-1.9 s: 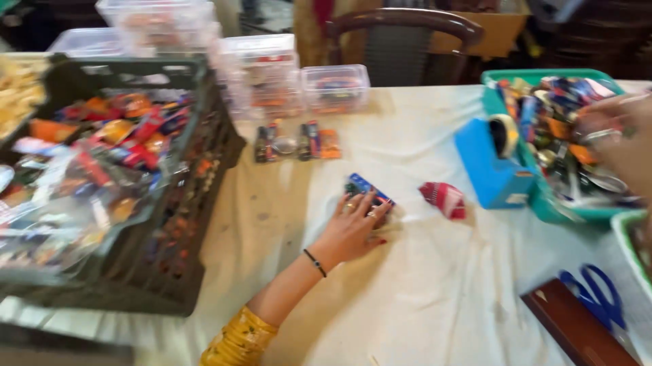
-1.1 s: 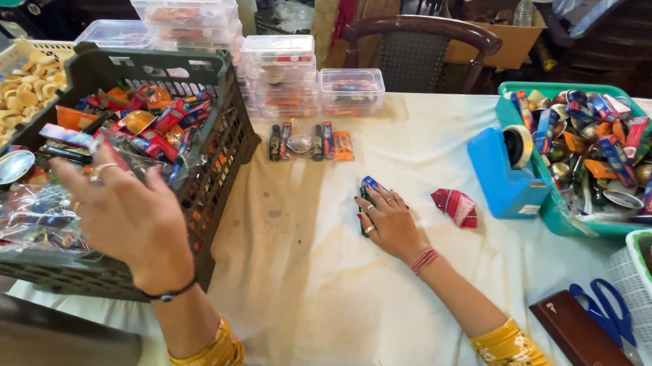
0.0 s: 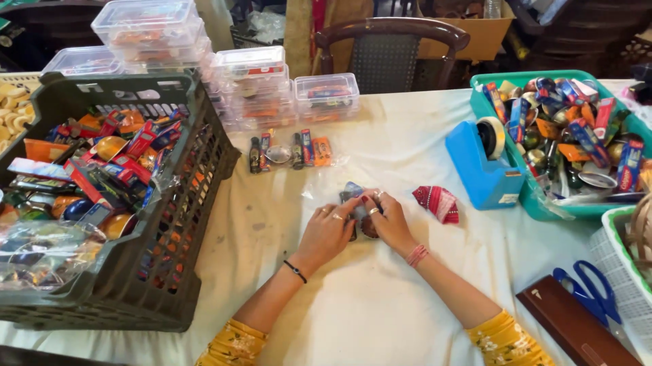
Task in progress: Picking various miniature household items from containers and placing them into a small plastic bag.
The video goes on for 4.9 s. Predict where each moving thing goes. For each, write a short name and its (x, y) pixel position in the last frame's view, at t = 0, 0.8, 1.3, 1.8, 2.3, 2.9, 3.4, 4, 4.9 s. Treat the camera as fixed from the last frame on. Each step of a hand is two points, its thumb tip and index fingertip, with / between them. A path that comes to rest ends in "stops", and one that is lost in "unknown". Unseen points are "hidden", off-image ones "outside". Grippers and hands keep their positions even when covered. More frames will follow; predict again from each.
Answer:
small clear plastic bag: (338, 188) (351, 222) (367, 233) (331, 181) (332, 234) (324, 204) (341, 207) (362, 233) (353, 237)
small dark green bottle: (348, 217) (348, 217) (348, 217) (348, 217) (348, 217) (335, 220) (376, 202) (373, 204) (389, 183)
left hand: (350, 224)/(354, 201) (313, 194)/(319, 198) (314, 198)/(314, 203) (319, 203)/(307, 180) (321, 205)/(335, 209) (308, 202)/(317, 186) (346, 218)/(348, 217) (340, 210)/(346, 207) (343, 216)/(347, 216)
right hand: (365, 201)/(360, 199) (371, 199)/(371, 211) (379, 195)/(371, 200) (376, 199)/(361, 197) (349, 241)/(344, 232) (342, 241)/(334, 223) (372, 212)/(376, 190) (373, 201)/(373, 186) (390, 184)/(405, 171)

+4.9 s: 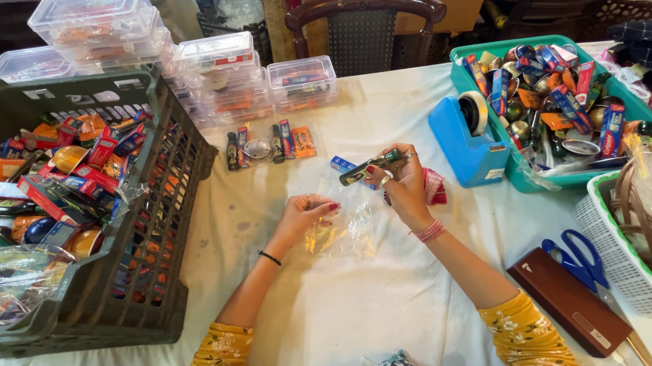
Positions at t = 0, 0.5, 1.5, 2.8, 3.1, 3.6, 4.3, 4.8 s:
small dark green bottle: (369, 168) (364, 179) (327, 229) (322, 220) stops
mini Colgate toothpaste box: (351, 170) (351, 170) (351, 170) (374, 162) (400, 157) (422, 160) (392, 160) (393, 150)
left hand: (330, 205)/(334, 204) (331, 204)/(340, 201) (342, 205)/(347, 200) (335, 201)/(341, 196) (335, 203)/(341, 196) (337, 203)/(342, 195) (339, 202)/(344, 205) (340, 205)/(344, 207)
right hand: (373, 168)/(387, 153) (364, 179)/(379, 148) (353, 210)/(347, 203) (387, 170)/(387, 153) (415, 138)/(411, 134) (416, 150)/(413, 143) (396, 164)/(388, 146) (399, 153)/(394, 139)

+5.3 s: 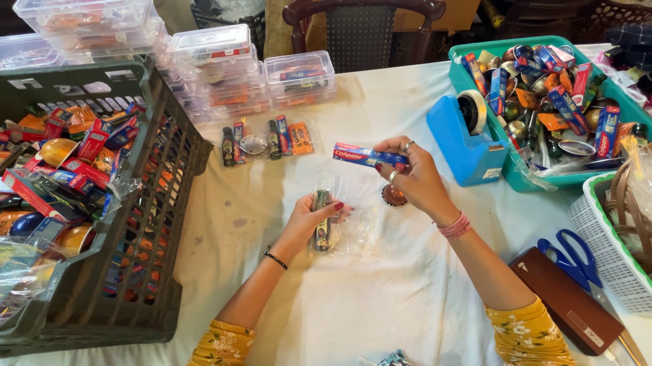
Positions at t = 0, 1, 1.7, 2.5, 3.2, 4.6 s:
small clear plastic bag: (344, 217) (344, 217) (345, 219) (350, 227) (350, 230) (353, 220)
mini Colgate toothpaste box: (370, 157) (385, 173) (369, 175) (374, 167) (361, 187) (344, 227)
left hand: (337, 204)/(339, 203) (336, 201)/(341, 202) (337, 204)/(341, 193) (346, 210)/(352, 188) (346, 210)/(353, 192) (348, 212)/(345, 195)
right hand: (381, 168)/(379, 150) (400, 178)/(391, 158) (378, 164)/(377, 140) (378, 162)/(387, 136) (367, 173)/(370, 153) (400, 194)/(391, 171)

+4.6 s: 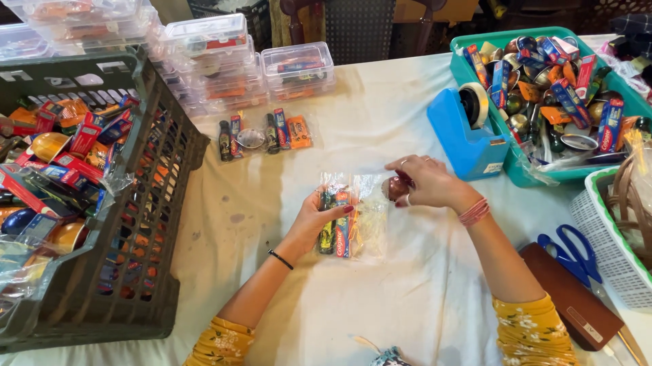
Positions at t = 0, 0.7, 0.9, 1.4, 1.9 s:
brown dome-shaped container with silver base: (397, 187) (390, 138) (371, 149) (368, 180) (370, 207)
right hand: (401, 190)/(391, 167) (402, 154)/(395, 122) (383, 164)/(377, 130) (377, 179)/(370, 160) (369, 192)/(370, 188)

